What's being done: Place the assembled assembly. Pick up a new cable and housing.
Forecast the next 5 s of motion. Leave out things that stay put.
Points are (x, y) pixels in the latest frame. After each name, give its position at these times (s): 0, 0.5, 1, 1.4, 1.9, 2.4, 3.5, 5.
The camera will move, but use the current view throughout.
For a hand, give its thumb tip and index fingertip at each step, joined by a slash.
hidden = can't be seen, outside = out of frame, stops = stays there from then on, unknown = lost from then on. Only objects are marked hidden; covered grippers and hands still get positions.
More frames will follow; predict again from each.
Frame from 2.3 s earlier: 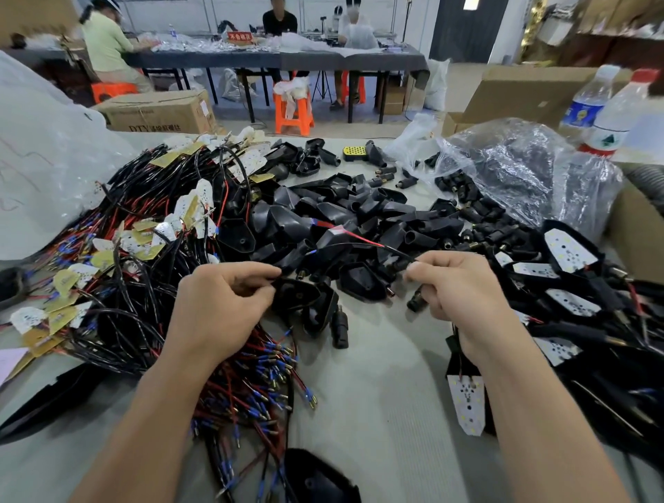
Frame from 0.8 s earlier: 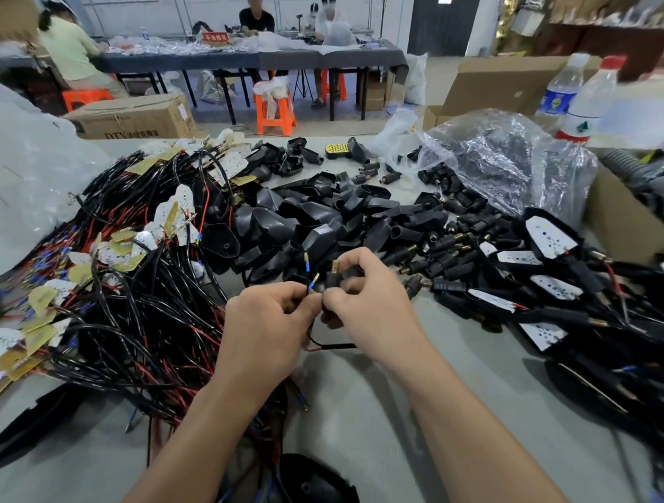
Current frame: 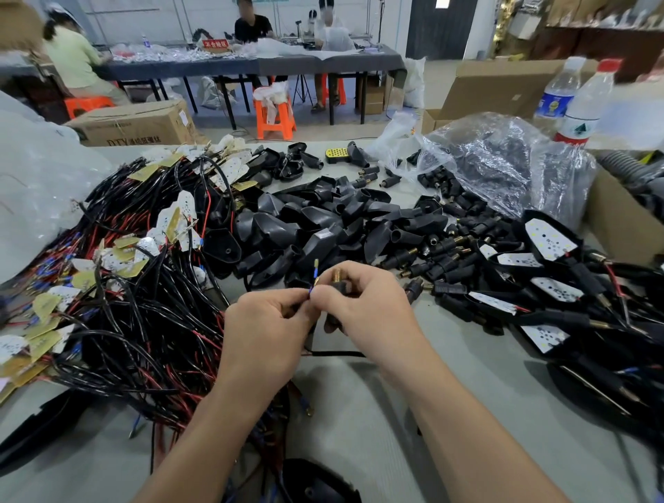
black lamp housing with white LED board and cable: (340, 354) (350, 341) (326, 328) (303, 278) (355, 344) (427, 413) (359, 339) (360, 328)
black rubber stem with threaded bolt: (336, 301) (351, 289) (337, 289) (333, 297) (370, 262) (358, 272) (344, 276) (354, 284)
left hand: (317, 294)/(329, 297) (278, 282)/(324, 286) (305, 300)/(284, 262) (300, 294)/(268, 266) (323, 296)/(338, 290) (323, 292)/(330, 284) (335, 309)/(327, 298) (331, 293)/(322, 301)
right hand: (316, 292)/(317, 293) (331, 274)/(332, 281) (339, 290)/(338, 276) (331, 301)/(335, 288) (369, 265)/(373, 252) (358, 279)/(344, 252) (342, 278)/(338, 265) (359, 271)/(340, 271)

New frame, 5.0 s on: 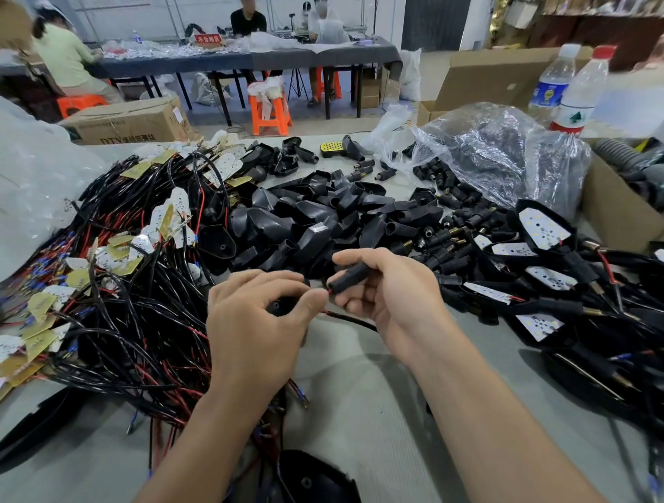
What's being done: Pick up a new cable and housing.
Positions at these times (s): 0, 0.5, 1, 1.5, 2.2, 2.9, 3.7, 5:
black lamp housing with white LED board and cable: (356, 320) (350, 314) (365, 342) (359, 351) (357, 306) (373, 326) (374, 327) (381, 350)
black rubber stem with threaded bolt: (350, 277) (353, 269) (334, 280) (335, 277) (358, 263) (356, 270) stops
left hand: (326, 286)/(317, 294) (313, 275)/(323, 276) (327, 289)/(322, 282) (299, 273)/(312, 271) (305, 297)/(302, 311) (302, 286)/(307, 290) (315, 301)/(322, 301) (319, 300)/(324, 302)
right hand: (354, 264)/(335, 264) (362, 254)/(338, 254) (368, 242)/(338, 251) (348, 266)/(332, 263) (373, 252)/(354, 248) (371, 257)/(351, 255) (369, 256)/(352, 259) (365, 262)/(345, 264)

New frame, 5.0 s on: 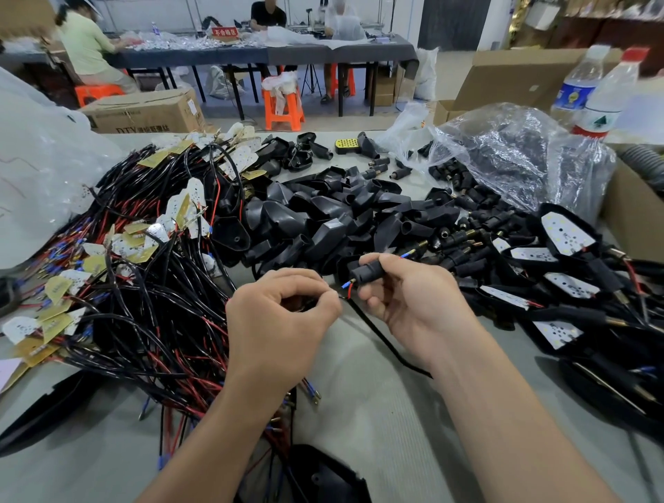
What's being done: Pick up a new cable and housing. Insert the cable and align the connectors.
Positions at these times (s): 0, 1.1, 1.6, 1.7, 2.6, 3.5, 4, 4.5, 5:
black lamp housing with white LED board and cable: (392, 349) (376, 338) (371, 317) (369, 315) (364, 326) (385, 372) (432, 393) (431, 420) (446, 434)
black rubber stem with threaded bolt: (368, 272) (346, 277) (356, 272) (356, 271) (355, 271) (358, 257) (346, 274) (360, 290) (385, 315)
left hand: (332, 296)/(338, 299) (330, 289)/(334, 288) (329, 296)/(334, 293) (330, 301)/(336, 298) (332, 281)/(345, 288) (340, 282)/(346, 292) (336, 286)/(326, 267) (354, 293)/(353, 300) (385, 330)/(394, 351)
right hand: (379, 260)/(359, 261) (356, 257)/(345, 264) (367, 249)/(353, 258) (366, 250)/(350, 260) (368, 249)/(344, 263) (373, 239)/(346, 249) (360, 252)/(338, 272) (381, 235)/(358, 259) (410, 214)/(386, 236)

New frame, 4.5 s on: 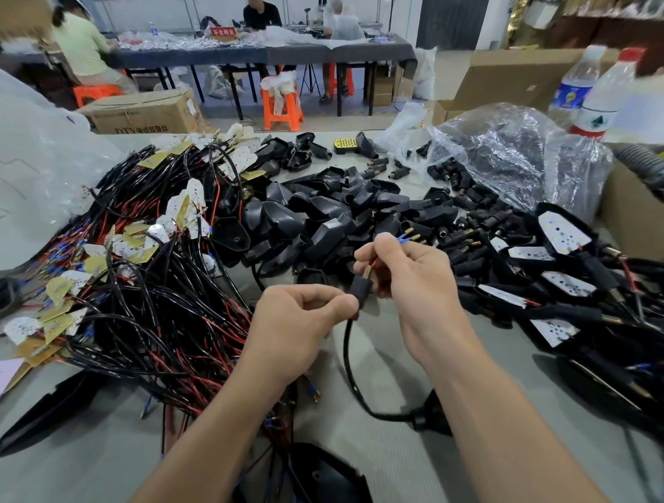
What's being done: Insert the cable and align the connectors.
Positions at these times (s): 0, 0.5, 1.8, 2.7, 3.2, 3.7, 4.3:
black lamp housing with white LED board and cable: (430, 417) (444, 431) (328, 318) (324, 308) (325, 304) (319, 308) (325, 294)
black rubber stem with threaded bolt: (359, 289) (384, 313) (370, 270) (366, 278) (363, 274) (344, 290) (367, 269)
left hand: (353, 292)/(352, 299) (384, 329)/(393, 349) (358, 320)/(351, 272) (334, 325)/(355, 280) (324, 291)/(324, 261) (318, 291)/(324, 293) (318, 276)/(322, 271)
right hand: (380, 235)/(357, 258) (408, 213)/(384, 235) (380, 258)/(374, 252) (374, 268)/(376, 260) (371, 265)/(377, 263) (343, 290)/(349, 280) (362, 275)/(359, 261)

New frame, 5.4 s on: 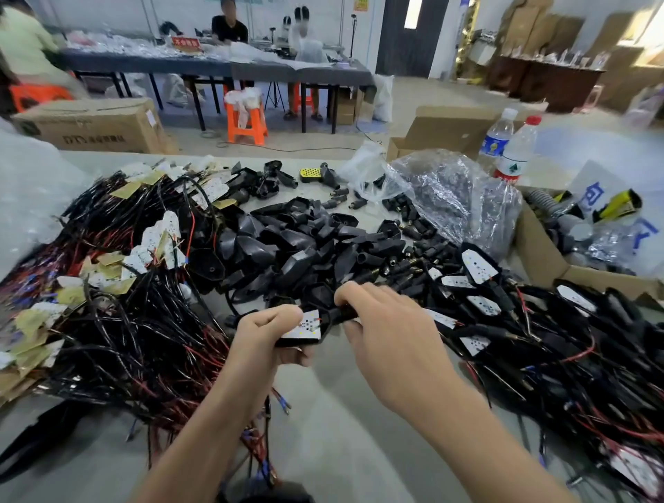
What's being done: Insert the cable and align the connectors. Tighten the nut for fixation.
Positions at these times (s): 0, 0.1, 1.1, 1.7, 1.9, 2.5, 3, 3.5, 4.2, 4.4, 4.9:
black lamp housing with white LED board and cable: (303, 327) (315, 330) (474, 303) stops
black rubber stem with threaded bolt: (344, 312) (359, 319) (515, 323) stops
black plastic lamp housing: hidden (282, 304) (293, 317) (258, 303) (255, 305) (150, 324) (190, 307) (258, 324) (275, 333) (284, 331) (276, 359)
black cable with yellow-backed LED board: hidden hidden hidden hidden hidden (209, 307) (252, 263) (311, 262) (334, 285) (323, 290) (351, 307)
left hand: (306, 316)/(318, 327) (317, 329)/(339, 319) (289, 327)/(293, 287) (275, 295)/(269, 293) (270, 292)/(273, 297) (179, 344)/(179, 310) (196, 292)/(210, 303) (275, 313)/(282, 320) (304, 351)/(304, 339) (317, 349)/(310, 341) (302, 389)/(298, 371)
right hand: (347, 330)/(339, 311) (359, 327)/(357, 314) (372, 341)/(356, 315) (333, 322)/(329, 304) (264, 329)/(261, 317) (216, 288)/(206, 293) (217, 229)/(213, 231) (317, 233)/(312, 240) (323, 290)/(324, 302) (311, 297)/(314, 313) (395, 229)/(389, 226)

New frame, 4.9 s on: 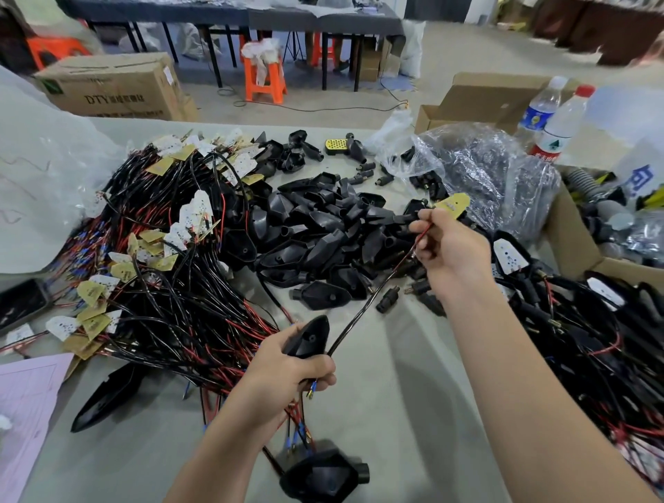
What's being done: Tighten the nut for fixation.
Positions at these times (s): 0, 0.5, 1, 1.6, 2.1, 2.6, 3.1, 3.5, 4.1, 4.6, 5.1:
black plastic lamp housing: (308, 339) (298, 327) (322, 331) (327, 323) (322, 301) (284, 279) (252, 291) (255, 277) (278, 278) (287, 279) (280, 311)
black cable with yellow-backed LED board: (376, 292) (366, 276) (360, 267) (368, 264) (327, 284) (324, 333) (366, 330) (366, 335) (323, 323) (331, 316) (328, 318)
left hand: (331, 366)/(328, 349) (311, 316)/(319, 334) (311, 315)/(344, 317) (313, 308)/(333, 298) (306, 287)/(324, 312) (277, 273)/(304, 268) (254, 287)/(269, 270) (240, 275)/(273, 264) (263, 279)/(296, 268) (267, 283)/(300, 269) (259, 297)/(278, 278)
right hand: (423, 218)/(417, 216) (370, 271)/(364, 269) (365, 266)/(353, 266) (357, 273)/(356, 279) (310, 320)/(334, 331) (343, 358)/(333, 373) (411, 361)/(408, 349) (407, 351)/(397, 328) (331, 329)/(323, 349) (341, 327)/(342, 343) (336, 313)/(332, 325)

